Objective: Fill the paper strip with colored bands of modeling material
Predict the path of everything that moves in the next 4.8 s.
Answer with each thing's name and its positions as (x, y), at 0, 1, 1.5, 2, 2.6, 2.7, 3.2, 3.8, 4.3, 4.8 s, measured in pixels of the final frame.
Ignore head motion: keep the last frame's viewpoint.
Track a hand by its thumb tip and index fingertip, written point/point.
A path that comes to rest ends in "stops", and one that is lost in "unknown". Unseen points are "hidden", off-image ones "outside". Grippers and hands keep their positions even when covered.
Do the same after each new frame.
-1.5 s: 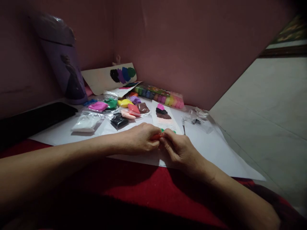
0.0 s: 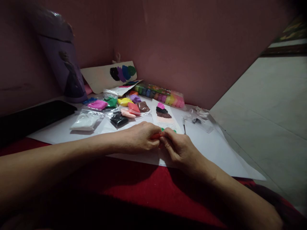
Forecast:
bag of orange clay: (157, 135) (157, 136) (157, 135) (157, 136) (157, 135) (158, 135) (158, 134) (155, 127) (152, 135) (153, 135)
left hand: (160, 142)/(154, 145) (160, 142)/(153, 145) (160, 142)/(154, 145) (161, 142)/(154, 145) (160, 140)/(157, 145) (160, 140)/(156, 145) (162, 137)/(156, 143) (165, 129)/(162, 132) (162, 128)/(160, 130) (161, 121)/(157, 124)
right hand: (161, 140)/(164, 146) (161, 140)/(165, 146) (161, 139)/(165, 146) (161, 139)/(165, 146) (162, 138)/(163, 144) (162, 139)/(163, 144) (164, 137)/(165, 143) (164, 130)/(164, 136) (163, 128)/(165, 138) (164, 127)/(165, 134)

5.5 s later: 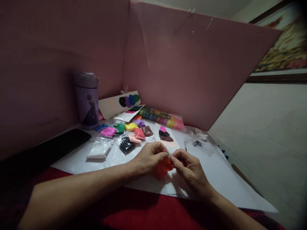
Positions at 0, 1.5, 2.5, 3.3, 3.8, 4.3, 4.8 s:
bag of orange clay: (164, 166) (163, 168) (154, 155) (120, 139) stops
paper strip with colored clay bands: (170, 149) (170, 149) (170, 149) (170, 149) (173, 155) (170, 158) (168, 158)
left hand: (170, 154)/(167, 156) (167, 152)/(164, 155) (158, 140)/(154, 147) (176, 183)/(178, 172) (178, 201)/(174, 185) (175, 190)/(170, 181) (172, 190)/(170, 184)
right hand: (171, 157)/(172, 164) (172, 155)/(172, 162) (176, 153)/(176, 157) (198, 139)/(198, 144) (192, 146)/(189, 145) unknown

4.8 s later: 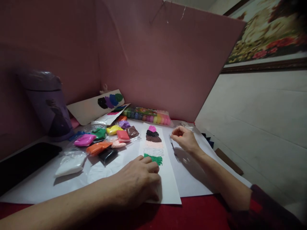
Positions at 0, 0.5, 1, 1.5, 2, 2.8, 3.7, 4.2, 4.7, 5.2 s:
right hand: (174, 135)/(173, 135) (158, 134)/(158, 136) (156, 134)/(157, 135) (156, 135)/(156, 136) (156, 136)/(156, 137) (156, 138)/(155, 139) (155, 141)/(155, 142) stops

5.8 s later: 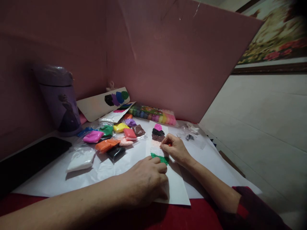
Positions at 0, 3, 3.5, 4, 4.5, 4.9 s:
left hand: (168, 196)/(163, 189) (155, 179)/(154, 187) (159, 162)/(157, 164) (158, 157)/(155, 165) (157, 156)/(155, 161) (165, 178)/(161, 182)
right hand: (164, 145)/(163, 146) (166, 149)/(168, 149) (163, 153)/(166, 152) (163, 154)/(166, 154) (172, 141)/(175, 142) (166, 131)/(168, 132)

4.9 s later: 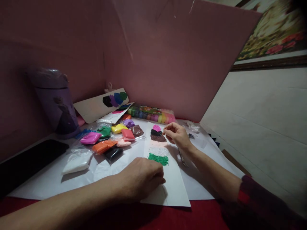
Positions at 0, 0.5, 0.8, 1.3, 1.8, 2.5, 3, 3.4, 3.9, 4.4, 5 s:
right hand: (163, 131)/(166, 132) (161, 136)/(163, 136) (159, 137)/(162, 137) (160, 137)/(162, 137) (163, 133)/(164, 134) (162, 133)/(162, 133) stops

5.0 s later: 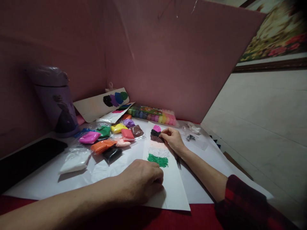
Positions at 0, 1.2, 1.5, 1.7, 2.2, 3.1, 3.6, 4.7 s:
left hand: (158, 185)/(157, 189) (158, 185)/(157, 189) (159, 183)/(156, 187) (159, 180)/(155, 184) (153, 148)/(149, 157) (151, 149)/(150, 154) (148, 148)/(147, 154) (152, 143)/(146, 157)
right hand: (161, 134)/(162, 134) (160, 135)/(161, 135) (159, 136)/(159, 137) (159, 137)/(159, 137) (158, 137)/(159, 137) (154, 145)/(157, 148) (165, 138)/(168, 140) (164, 142)/(165, 144)

